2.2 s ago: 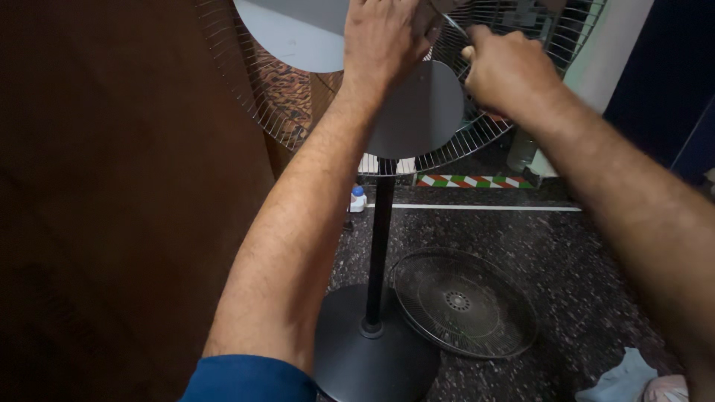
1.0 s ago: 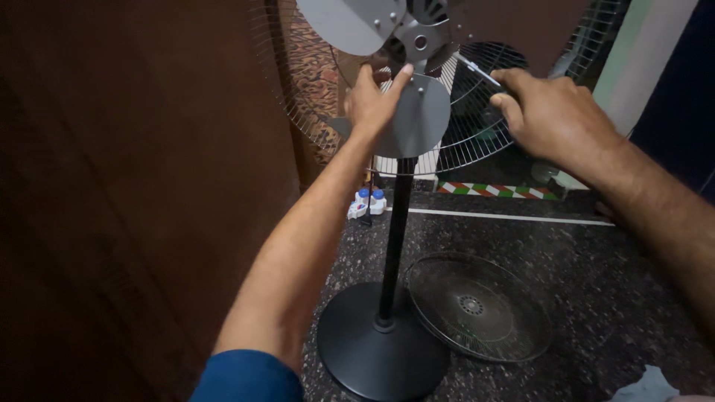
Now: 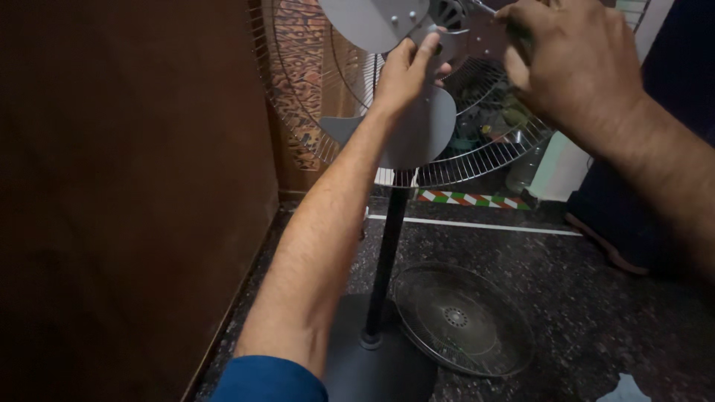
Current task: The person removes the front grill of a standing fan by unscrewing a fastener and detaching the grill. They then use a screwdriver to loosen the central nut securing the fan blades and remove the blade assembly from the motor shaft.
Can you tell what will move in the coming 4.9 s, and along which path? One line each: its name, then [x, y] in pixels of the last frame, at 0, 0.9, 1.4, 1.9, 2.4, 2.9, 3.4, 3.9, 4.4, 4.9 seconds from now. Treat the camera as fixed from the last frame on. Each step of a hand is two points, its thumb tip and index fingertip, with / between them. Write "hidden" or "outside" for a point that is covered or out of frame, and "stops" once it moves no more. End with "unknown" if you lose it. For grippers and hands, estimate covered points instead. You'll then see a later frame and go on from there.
green-handled screwdriver: [498, 16] [496, 4] [490, 0] outside [479, 5] [478, 9] [477, 14] [477, 9] [476, 5] [476, 1]
left hand: [434, 37]/[440, 40] [442, 39]/[447, 47] [443, 42]/[448, 53] [443, 38]/[447, 50] [445, 39]/[448, 54] [445, 38]/[448, 51] [446, 40]/[442, 61] [443, 38]/[444, 53] stops
right hand: [507, 54]/[511, 19] [488, 22]/[508, 10] [484, 17]/[499, 2] [487, 16]/[504, 4] [491, 19]/[497, 6] [493, 33]/[488, 19] [485, 42]/[480, 3] [482, 38]/[487, 27] [488, 41]/[489, 25] [476, 8]/outside

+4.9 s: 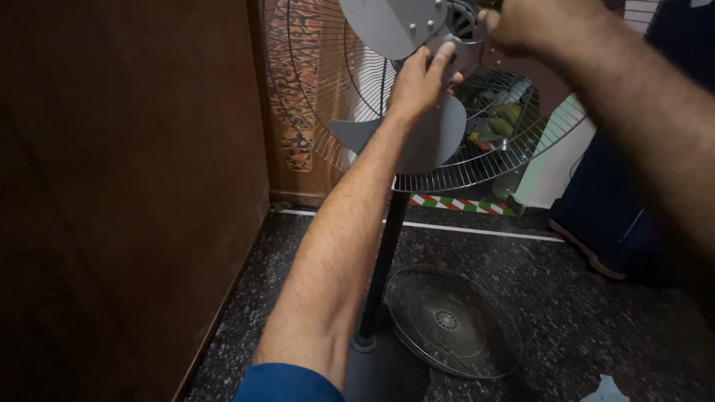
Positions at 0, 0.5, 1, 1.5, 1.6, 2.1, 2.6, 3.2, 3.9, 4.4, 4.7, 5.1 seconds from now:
green-handled screwdriver: [483, 9] [467, 12] [472, 12] [484, 20] [486, 20] [500, 28] [506, 79] [494, 107] [467, 93] [467, 88] [470, 86] [466, 90]
grey three-blade fan rotor: [451, 51] [450, 53] [452, 55] [449, 53] [449, 54] [447, 48] [429, 53] [430, 59] [427, 62] [438, 60] stops
left hand: [450, 46]/[449, 60] [450, 46]/[449, 60] [453, 49]/[450, 65] [449, 48]/[449, 60] [450, 47]/[449, 60] [447, 44]/[445, 57] [428, 45]/[409, 47] [415, 68]/[394, 39] [368, 130]/[362, 136] [400, 130]/[421, 87] [379, 112]/[403, 59] [361, 67]/outside
right hand: [482, 15]/[501, 6] [492, 30]/outside [491, 43]/[480, 7] [503, 35]/[476, 0] [500, 39]/[479, 1] [490, 36]/[497, 10] [496, 87]/[503, 59] [488, 117]/[493, 93] [464, 109]/[470, 87] stops

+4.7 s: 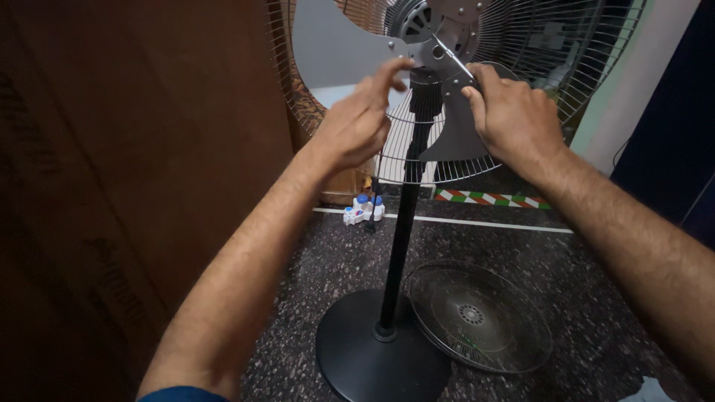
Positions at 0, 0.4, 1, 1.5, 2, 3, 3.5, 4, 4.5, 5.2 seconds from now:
green-handled screwdriver: [470, 76] [467, 80] [457, 120] [455, 112] [454, 106] [448, 101] [444, 94] [443, 93] [446, 95] [454, 101]
left hand: [382, 105]/[401, 54] [366, 64]/outside [418, 69]/[418, 29] [445, 71]/[415, 46] [434, 52]/[414, 39] [443, 53]/[440, 46] [446, 56]/[435, 41] [446, 55]/[439, 28] stops
right hand: [467, 91]/[472, 71] [464, 93]/[469, 75] [464, 141]/[466, 113] [467, 139]/[461, 108] [472, 148]/[463, 106] [457, 133]/[457, 99] [445, 110]/[447, 87] [464, 121]/[447, 89] [448, 109]/[447, 88] [475, 119]/[449, 90]

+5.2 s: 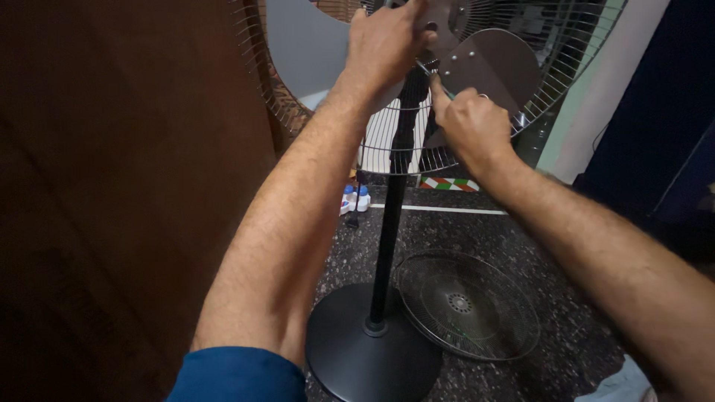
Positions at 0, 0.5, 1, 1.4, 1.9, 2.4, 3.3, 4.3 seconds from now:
right hand: [460, 104]/[434, 74] [442, 98]/[429, 71] [448, 99]/[450, 78] [433, 100]/[430, 86] [440, 116]/[434, 87] [439, 104]/[435, 84] [450, 118]/[440, 79] [445, 116]/[442, 81]

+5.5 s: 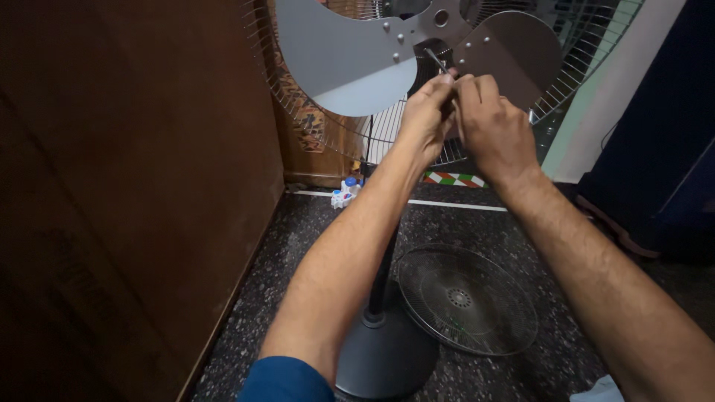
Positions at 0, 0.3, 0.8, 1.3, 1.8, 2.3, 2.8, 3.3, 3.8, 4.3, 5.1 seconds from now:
green-handled screwdriver: [447, 71] [446, 72] [452, 80] [448, 76] [445, 82] [447, 80] [451, 81] [453, 85] [453, 83] [448, 79] [447, 74]
left hand: [446, 74]/[458, 70] [448, 79]/[457, 71] [444, 78]/[452, 71] [442, 75]/[463, 73] [439, 74]/[457, 75] [438, 72]/[459, 72] [441, 81]/[459, 77] [449, 85]/[466, 81] [434, 39]/[417, 28] unknown
right hand: [460, 101]/[464, 87] [464, 109]/[462, 92] [467, 120]/[458, 82] [454, 115]/[461, 79] [466, 124]/[459, 98] [459, 120]/[454, 84] [453, 102]/[472, 90] [457, 109]/[476, 99] [465, 115]/[467, 80] [456, 111]/[457, 73] [457, 111]/[455, 76]

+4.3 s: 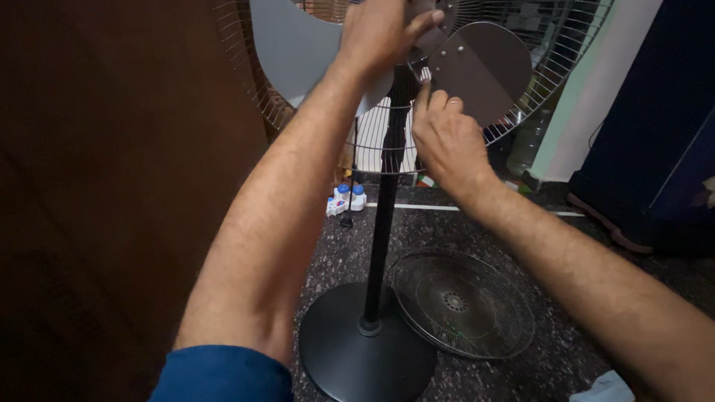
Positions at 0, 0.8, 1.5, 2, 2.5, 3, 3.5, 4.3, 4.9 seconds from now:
right hand: [432, 116]/[431, 79] [434, 116]/[431, 82] [433, 108]/[436, 98] [436, 113]/[429, 83] [432, 116]/[438, 102] [427, 100]/[421, 79] [434, 109]/[432, 89] [427, 100]/[424, 77] [435, 107]/[424, 84]

